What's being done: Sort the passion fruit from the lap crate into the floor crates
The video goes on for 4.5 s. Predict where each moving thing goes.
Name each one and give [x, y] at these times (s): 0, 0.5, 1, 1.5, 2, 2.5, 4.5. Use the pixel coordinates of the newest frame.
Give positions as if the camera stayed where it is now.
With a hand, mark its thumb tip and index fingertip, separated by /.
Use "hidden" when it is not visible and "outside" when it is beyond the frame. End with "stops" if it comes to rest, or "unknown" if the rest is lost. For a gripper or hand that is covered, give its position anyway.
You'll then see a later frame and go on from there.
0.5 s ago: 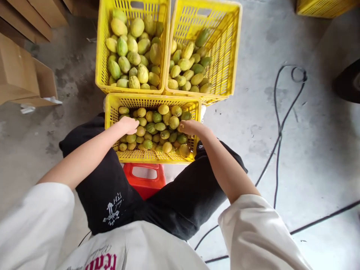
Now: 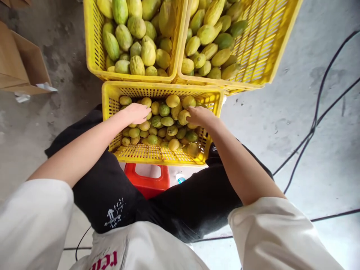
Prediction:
left hand: [146, 117]/[146, 114] [141, 116]/[143, 115] [128, 116]/[129, 112] [147, 117]/[141, 104] [151, 115]/[142, 111] [145, 134]/[143, 127] [146, 146]/[140, 139]
right hand: [188, 117]/[188, 111] [178, 119]/[178, 118] [171, 117]/[179, 104] [169, 108]/[174, 100] [171, 110]/[173, 105] [157, 128]/[160, 124] [153, 142]/[150, 144]

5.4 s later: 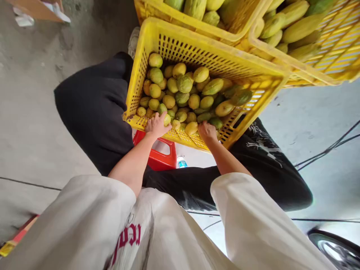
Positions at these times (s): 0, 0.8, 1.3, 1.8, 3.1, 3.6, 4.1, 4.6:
bumpy yellow passion fruit: [166, 120] [166, 121] hidden hidden [208, 64] [211, 64] [205, 69] [210, 69]
bumpy green passion fruit: hidden hidden hidden hidden [238, 81] [252, 78] [239, 85] [239, 85]
right hand: [202, 128]/[199, 128] [190, 114]/[190, 116] [144, 108]/[142, 102] [136, 103]/[141, 101] [258, 46]/[230, 60] [271, 51]/[255, 55] [244, 65]/[240, 63] [272, 56]/[249, 64]

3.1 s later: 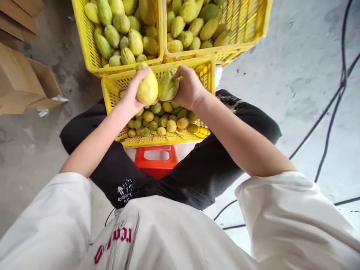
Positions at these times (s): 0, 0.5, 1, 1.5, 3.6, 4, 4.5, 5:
bumpy yellow passion fruit: [147, 86] [149, 85] [145, 90] [145, 88] [153, 98] [145, 93] [151, 91] [150, 91]
bumpy green passion fruit: [168, 86] [172, 81] [166, 88] [167, 88] hidden [165, 94] [170, 95] [170, 95]
left hand: [143, 71]/[151, 77] [137, 73]/[152, 83] [146, 81]/[153, 83] [144, 75]/[150, 77] [156, 83]/[157, 85] [145, 74]/[154, 76] [153, 71]/[157, 79] [146, 80]/[154, 77]
right hand: [159, 66]/[155, 78] [168, 65]/[161, 71] [157, 78]/[158, 78] [168, 67]/[162, 76] unknown

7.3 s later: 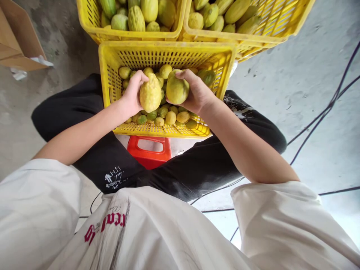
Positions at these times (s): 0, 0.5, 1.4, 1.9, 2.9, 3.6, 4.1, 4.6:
bumpy yellow passion fruit: [150, 93] [150, 93] [150, 93] [153, 92] [154, 91] [135, 125] [133, 119] [135, 116]
bumpy green passion fruit: [177, 88] [172, 86] [178, 94] [182, 100] [177, 90] [174, 117] [173, 115] [181, 115]
right hand: [174, 73]/[173, 73] [174, 72]/[166, 70] [181, 81]/[174, 81] [172, 83]/[173, 89] [171, 71]/[171, 77] [174, 109]/[176, 104] [185, 102]/[176, 102] [196, 100]/[182, 102]

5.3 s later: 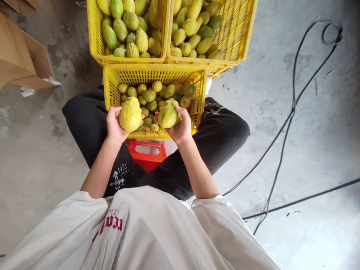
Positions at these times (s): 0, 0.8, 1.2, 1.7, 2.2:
bumpy green passion fruit: [168, 115] [167, 113] [167, 120] [173, 94] hidden
left hand: [120, 98]/[132, 99] [126, 103]/[134, 105] [127, 105]/[129, 106] [130, 112]/[133, 113] [128, 113]/[130, 112]
right hand: [176, 102]/[169, 104] [174, 101]/[167, 106] [171, 113]/[169, 113] [180, 90]/[175, 86] [144, 98]/[147, 97]

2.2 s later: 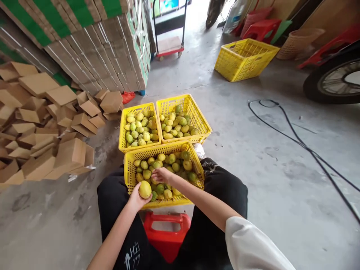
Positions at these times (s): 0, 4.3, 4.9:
left hand: [142, 182]/[144, 181] [153, 192]/[153, 191] [148, 191]/[148, 190]

